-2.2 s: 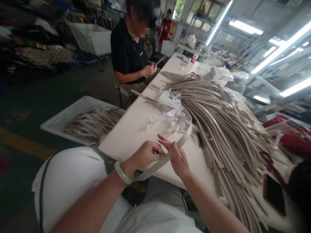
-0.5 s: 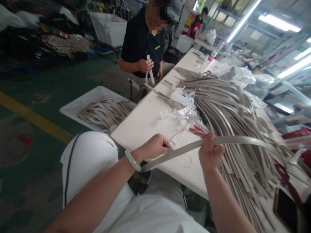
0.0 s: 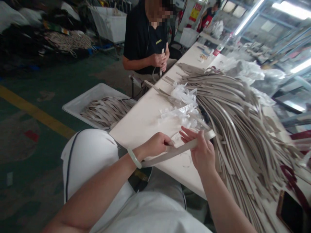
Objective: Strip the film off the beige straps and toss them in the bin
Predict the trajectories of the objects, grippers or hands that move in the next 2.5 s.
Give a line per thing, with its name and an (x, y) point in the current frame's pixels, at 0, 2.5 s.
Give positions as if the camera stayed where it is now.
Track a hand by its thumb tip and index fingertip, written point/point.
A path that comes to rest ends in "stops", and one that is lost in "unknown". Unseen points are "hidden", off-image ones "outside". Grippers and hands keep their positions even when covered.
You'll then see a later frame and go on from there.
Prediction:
beige strap: (187, 146) (154, 156)
left hand: (174, 151)/(174, 153) (170, 129)/(165, 139)
right hand: (203, 130)/(186, 131) (160, 149)/(156, 153)

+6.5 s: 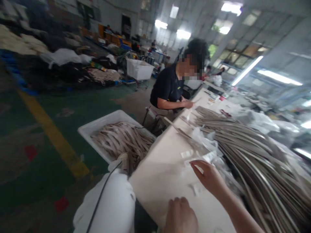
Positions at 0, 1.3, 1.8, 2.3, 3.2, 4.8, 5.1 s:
beige strap: hidden hidden hidden hidden outside (239, 221) (240, 232)
clear plastic film sleeve: hidden (185, 180) (204, 210) outside outside outside outside
left hand: (185, 219)/(195, 218) (169, 190)/(165, 200) unknown
right hand: (194, 167)/(189, 165) (198, 161)/(196, 154) (204, 169)/(204, 154) outside outside outside/(220, 218) outside/(221, 216)

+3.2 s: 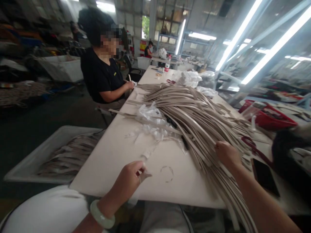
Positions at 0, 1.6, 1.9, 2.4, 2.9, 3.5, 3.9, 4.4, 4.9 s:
beige strap: (219, 150) (155, 155) (158, 161) (157, 168) (157, 173) (148, 178) (149, 184) (131, 165) (126, 177)
clear plastic film sleeve: (141, 179) (140, 191) (141, 193) (140, 192) (139, 193) (137, 195) (128, 210) (117, 225) (110, 221)
left hand: (152, 172)/(145, 175) (151, 182)/(150, 188) (153, 183)/(151, 189) (153, 183)/(149, 191) unknown
right hand: (219, 147)/(216, 148) (150, 167)/(138, 163) (152, 162)/(141, 161) (151, 167)/(142, 163) (159, 158)/(148, 157) (153, 168)/(145, 165) (182, 138)/(175, 139) (156, 166)/(145, 156) (140, 161)/(126, 156)

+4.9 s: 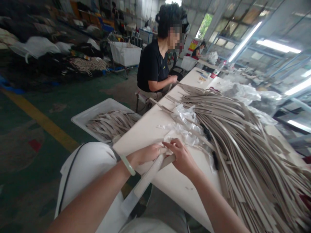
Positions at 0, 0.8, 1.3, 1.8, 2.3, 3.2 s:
beige strap: (158, 162) (167, 191) (169, 186) (158, 197) (153, 195) (154, 187)
clear plastic film sleeve: (139, 189) (162, 175) (159, 165) (155, 168) (155, 171) (153, 175)
left hand: (169, 150)/(168, 155) (154, 124)/(159, 131) (142, 118)/(150, 123) (148, 124)/(154, 129) (144, 124)/(150, 133) (153, 130)/(158, 141)
right hand: (171, 154)/(161, 144) (160, 149)/(156, 160) (158, 154)/(152, 156) (156, 151)/(153, 157) (156, 156)/(153, 161) (155, 151)/(153, 155)

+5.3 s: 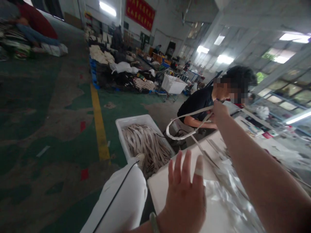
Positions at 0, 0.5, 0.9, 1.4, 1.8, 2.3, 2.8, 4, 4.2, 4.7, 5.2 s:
beige strap: (171, 133) (150, 129) hidden hidden hidden hidden hidden hidden hidden hidden hidden
clear plastic film sleeve: hidden hidden hidden hidden (233, 187) outside outside outside outside outside outside
right hand: (218, 98)/(207, 105) (154, 122)/(156, 122) unknown

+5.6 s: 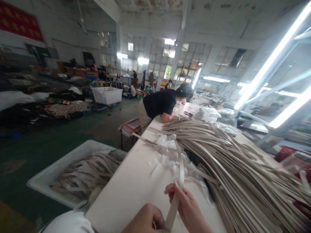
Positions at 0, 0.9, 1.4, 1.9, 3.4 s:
beige strap: (181, 178) (185, 215) (171, 226) (180, 223) (154, 212)
clear plastic film sleeve: outside outside outside outside (145, 203)
left hand: outside/(160, 222) outside outside outside (148, 188)/(148, 201)
right hand: (173, 188)/(166, 197) (178, 204)/(161, 202) (166, 208)/(154, 202) (175, 210)/(165, 205) (151, 208)/(154, 219)

